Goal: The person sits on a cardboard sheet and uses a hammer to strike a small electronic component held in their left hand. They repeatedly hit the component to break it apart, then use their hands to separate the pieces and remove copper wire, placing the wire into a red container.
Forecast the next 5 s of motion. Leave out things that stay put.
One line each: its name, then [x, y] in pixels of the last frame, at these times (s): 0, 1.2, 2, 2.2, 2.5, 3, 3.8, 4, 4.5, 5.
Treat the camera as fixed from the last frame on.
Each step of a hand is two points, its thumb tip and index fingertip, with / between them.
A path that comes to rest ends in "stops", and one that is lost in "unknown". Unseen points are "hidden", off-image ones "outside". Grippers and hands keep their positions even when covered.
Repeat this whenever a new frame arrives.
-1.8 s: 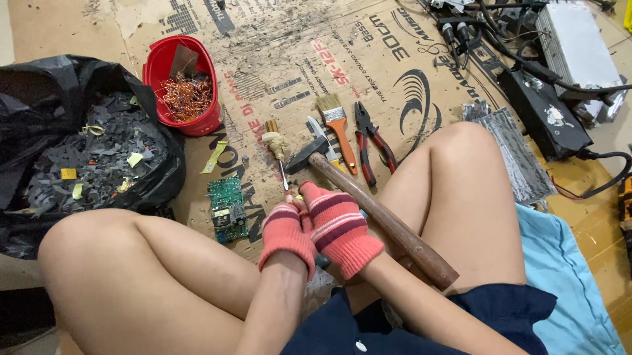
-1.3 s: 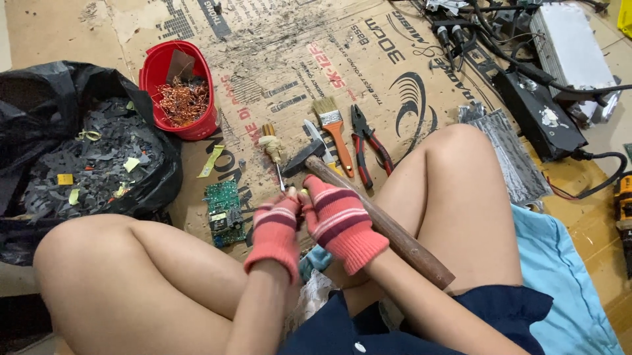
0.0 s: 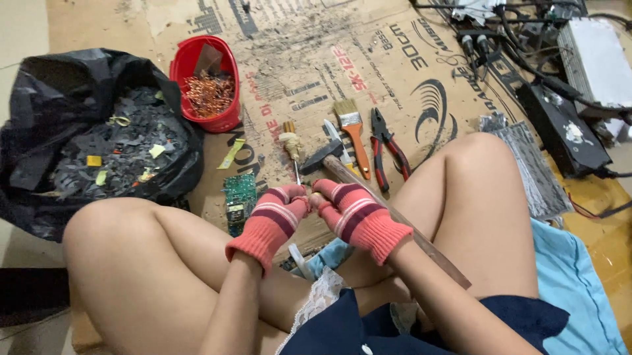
small transformer with yellow tape: [308, 191] [309, 186] [305, 187] [304, 189] [305, 191] [305, 180] [303, 175] [293, 179] [294, 181] [281, 177]
left hand: [307, 202]/[313, 197] [313, 190]/[313, 188] [304, 193]/[311, 191] [304, 194]/[311, 191] [300, 191]/[306, 192] [293, 179]/[304, 186] [314, 186]/[303, 173] [300, 188]/[287, 177] [301, 186]/[288, 175] [302, 183]/[286, 169]
right hand: [319, 202]/[309, 195] [316, 191]/[319, 188] [315, 185]/[308, 200] [310, 184]/[308, 203] [311, 178]/[305, 195] [313, 169]/[307, 182] [314, 161]/[303, 172] [306, 175]/[307, 171] [305, 175]/[305, 177] [316, 169]/[314, 160]

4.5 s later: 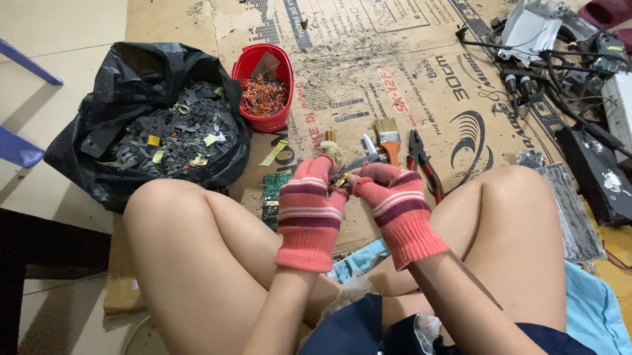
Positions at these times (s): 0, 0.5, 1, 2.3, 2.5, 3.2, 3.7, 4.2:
small transformer with yellow tape: [341, 182] [330, 177] [340, 185] [333, 187] [335, 183] [343, 189] [236, 169] [174, 174]
left hand: [346, 188]/[337, 176] [349, 185]/[335, 171] [351, 199]/[341, 180] [343, 192]/[334, 180] [347, 191]/[338, 178] [340, 194]/[346, 183] [247, 181]/[243, 161] [167, 182]/[170, 170]
right hand: [352, 179]/[350, 181] [365, 174]/[363, 166] [348, 180]/[348, 189] [354, 186]/[346, 185] [351, 181]/[344, 179] [355, 183]/[349, 195] [365, 178]/[364, 170] [209, 142]/[211, 147]

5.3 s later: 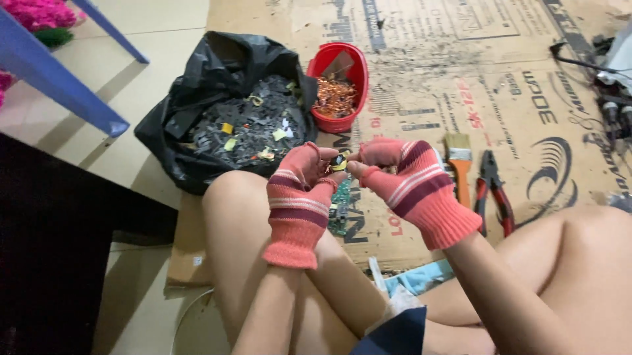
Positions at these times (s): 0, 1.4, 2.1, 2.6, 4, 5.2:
small transformer with yellow tape: [338, 164] [434, 188] [358, 158] [292, 170] [389, 170] [408, 172]
short piece of yellow tape: hidden [440, 186] [391, 162] [273, 137] hidden hidden
left hand: [343, 176]/[331, 153] [430, 190]/[443, 176] [358, 164]/[358, 148] [283, 174]/[292, 164] [389, 170]/[380, 162] [412, 174]/[399, 162]
right hand: [348, 165]/[359, 183] [453, 191]/[449, 200] [410, 166]/[402, 177] [272, 142]/[280, 142] [405, 175]/[410, 181] [420, 183]/[431, 186]

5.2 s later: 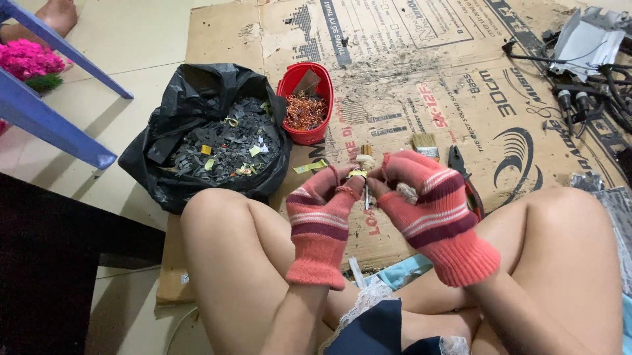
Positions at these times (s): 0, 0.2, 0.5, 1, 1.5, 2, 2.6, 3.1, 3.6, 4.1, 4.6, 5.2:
small transformer with yellow tape: [357, 175] [360, 177] [362, 181] [357, 181] [371, 189] [365, 184] [357, 181] [363, 200] [342, 189] [360, 194] [367, 201] [302, 190]
strip of yellow tape: hidden hidden hidden hidden hidden hidden hidden hidden [360, 195] [364, 193] [355, 188] [346, 182]
left hand: [364, 177]/[354, 167] [364, 179]/[355, 167] [371, 182]/[359, 172] [342, 173]/[349, 177] [377, 198]/[377, 181] [373, 193]/[366, 175] [364, 194]/[356, 172] [359, 200]/[370, 193] [340, 187]/[353, 189] [366, 207]/[361, 183] [369, 210]/[371, 196] [305, 200]/[303, 180]
right hand: [365, 183]/[374, 185] [370, 186]/[380, 191] [376, 186]/[378, 189] [377, 186]/[370, 189] [385, 187]/[381, 192] [392, 191]/[384, 193] [378, 185]/[371, 190] [376, 199]/[374, 207] [381, 200]/[373, 205] [375, 195]/[367, 199] [378, 191]/[376, 199] [350, 186]/[351, 191]

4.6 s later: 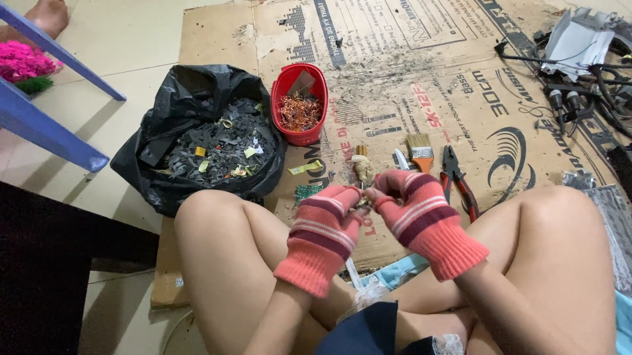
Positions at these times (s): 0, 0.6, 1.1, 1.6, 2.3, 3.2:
small transformer with yellow tape: [362, 202] [297, 192] [261, 201] [292, 190] [375, 214] hidden
hammer with wooden handle: hidden hidden [379, 197] [379, 197] [443, 230] [468, 203]
left hand: [365, 211]/[366, 197] [300, 201]/[298, 182] [265, 204]/[260, 190] [290, 188]/[294, 183] [390, 220]/[381, 216] [385, 144]/[383, 144]
right hand: [373, 192]/[371, 200] [346, 187]/[346, 192] [270, 167]/[259, 158] [333, 200]/[327, 200] [424, 240]/[435, 218] [445, 170]/[444, 172]

